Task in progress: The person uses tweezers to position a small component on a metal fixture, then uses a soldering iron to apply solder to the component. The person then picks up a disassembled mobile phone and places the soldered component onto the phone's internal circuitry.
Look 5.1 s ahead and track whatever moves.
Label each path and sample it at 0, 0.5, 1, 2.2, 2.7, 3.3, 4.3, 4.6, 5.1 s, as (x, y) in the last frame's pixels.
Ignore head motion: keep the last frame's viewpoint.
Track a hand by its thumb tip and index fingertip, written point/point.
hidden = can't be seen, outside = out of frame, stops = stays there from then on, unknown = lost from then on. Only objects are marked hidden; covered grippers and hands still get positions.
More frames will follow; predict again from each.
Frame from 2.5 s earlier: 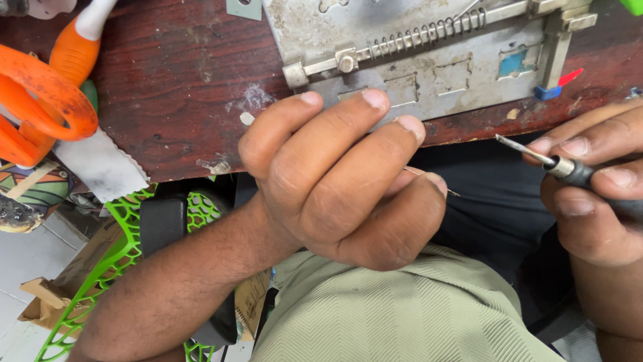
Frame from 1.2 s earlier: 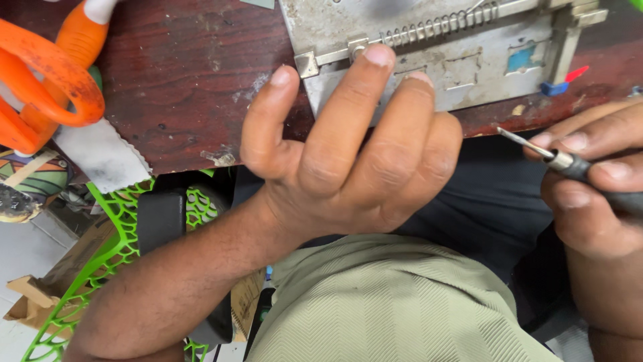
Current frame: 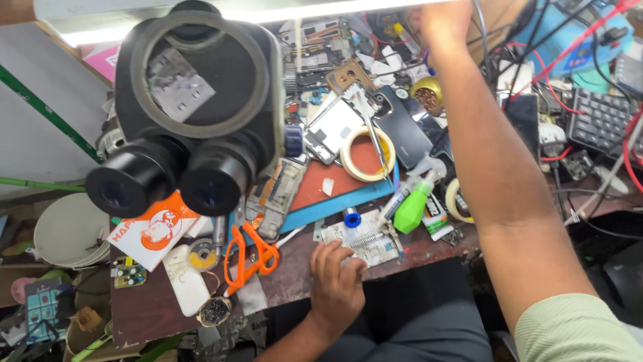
small orange flex cable: hidden hidden hidden (405, 314) (406, 316) (415, 313) (409, 327) (402, 320) (404, 322)
left hand: (359, 266)/(358, 263) (366, 276)/(365, 273) (370, 275)/(369, 275) (393, 324)/(390, 310) (395, 328)/(392, 312) (396, 337)/(398, 325) (401, 330)/(401, 334) (396, 324)/(396, 327) (396, 325)/(393, 328)

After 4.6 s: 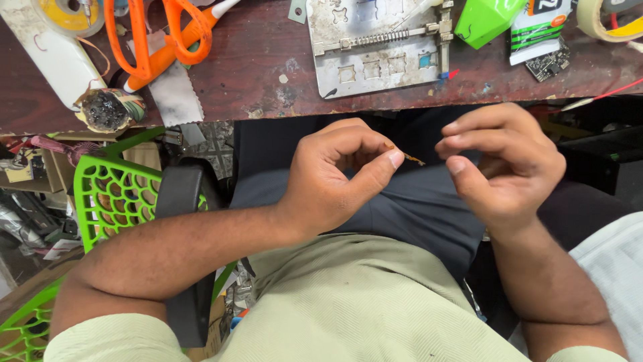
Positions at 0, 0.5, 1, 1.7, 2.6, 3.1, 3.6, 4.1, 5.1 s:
small orange flex cable: (406, 155) (406, 158) (406, 162) (408, 163) (403, 156) (417, 121) (441, 93) (417, 98) (421, 95)
metal fixture with spring clamp: (378, 41) (378, 41) (378, 41) (378, 41) (378, 41) (378, 41) (379, 25) (364, 28) outside
left hand: (395, 158)/(393, 162) (394, 159)/(388, 161) (395, 164)/(389, 170) (398, 166)/(394, 171) (399, 163)/(393, 159) (391, 132)/(395, 121) (373, 63)/(375, 26) (354, 33)/(337, 35) outside
right hand: (445, 153)/(453, 139) (434, 162)/(426, 153) (422, 178)/(421, 161) (425, 177)/(425, 162) (415, 160)/(415, 149) (424, 133)/(427, 130) (449, 94)/(457, 94) (423, 99)/(434, 96) (424, 97)/(434, 99)

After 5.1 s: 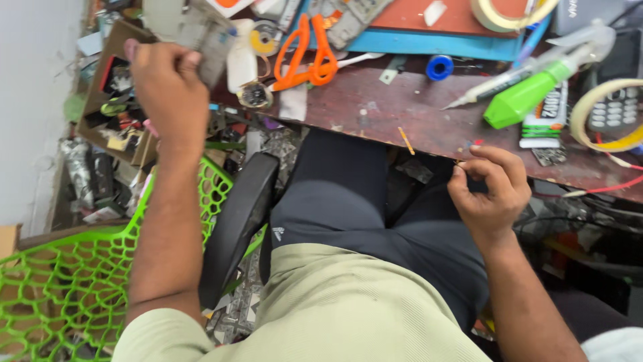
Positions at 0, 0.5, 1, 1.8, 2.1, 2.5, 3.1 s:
metal fixture with spring clamp: (196, 35) hidden hidden outside stops
thin yellow strip: (406, 140) (406, 140) (406, 140) (408, 65) (409, 35) (410, 42) (411, 40)

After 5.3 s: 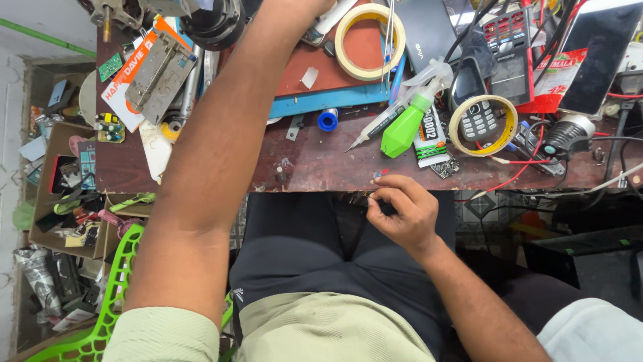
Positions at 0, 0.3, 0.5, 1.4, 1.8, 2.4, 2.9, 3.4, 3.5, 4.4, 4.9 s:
small orange flex cable: (370, 195) (360, 194) (352, 193) (315, 188) (307, 178) (311, 178) (310, 182) (308, 189) (306, 190) (288, 170) (297, 166)
disassembled phone with white battery: hidden (318, 77) (289, 144) (302, 162) (295, 163) (303, 164) (305, 165) (303, 166) stops
right hand: (372, 195)/(378, 194) (391, 197)/(392, 196) (403, 198)/(399, 200) (317, 193)/(318, 193) (306, 185)/(309, 183) (312, 189)/(314, 181) (312, 191)/(316, 183) (312, 200)/(317, 188) (310, 200)/(314, 191) (311, 188)/(331, 175) (301, 202)/(318, 183)

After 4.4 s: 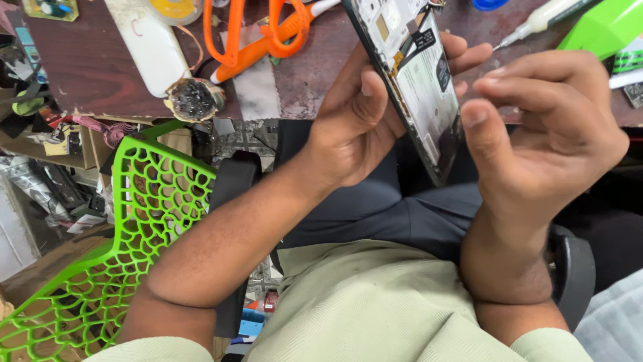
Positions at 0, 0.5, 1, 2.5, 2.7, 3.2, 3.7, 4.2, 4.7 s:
small orange flex cable: (396, 72) (414, 66) (418, 72) (400, 65) (411, 55) (425, 64) (464, 126) (457, 124) (453, 125)
disassembled phone with white battery: (412, 70) (416, 67) (416, 70) (428, 56) (441, 46) (466, 66) (482, 146) (473, 139) (473, 134)
left hand: (368, 87)/(414, 40) (386, 85)/(405, 33) (388, 86)/(412, 45) (369, 66)/(433, 52) (407, 85)/(433, 47) (428, 97)/(453, 59) (447, 173)/(495, 119) (433, 165)/(460, 137) (432, 159)/(468, 118)
right hand: (453, 112)/(483, 85) (409, 129)/(452, 101) (413, 125)/(443, 107) (416, 111)/(422, 104) (421, 102)/(426, 93) (462, 114)/(492, 103) (482, 139)/(517, 130) (463, 135)/(477, 122) (462, 135)/(478, 121)

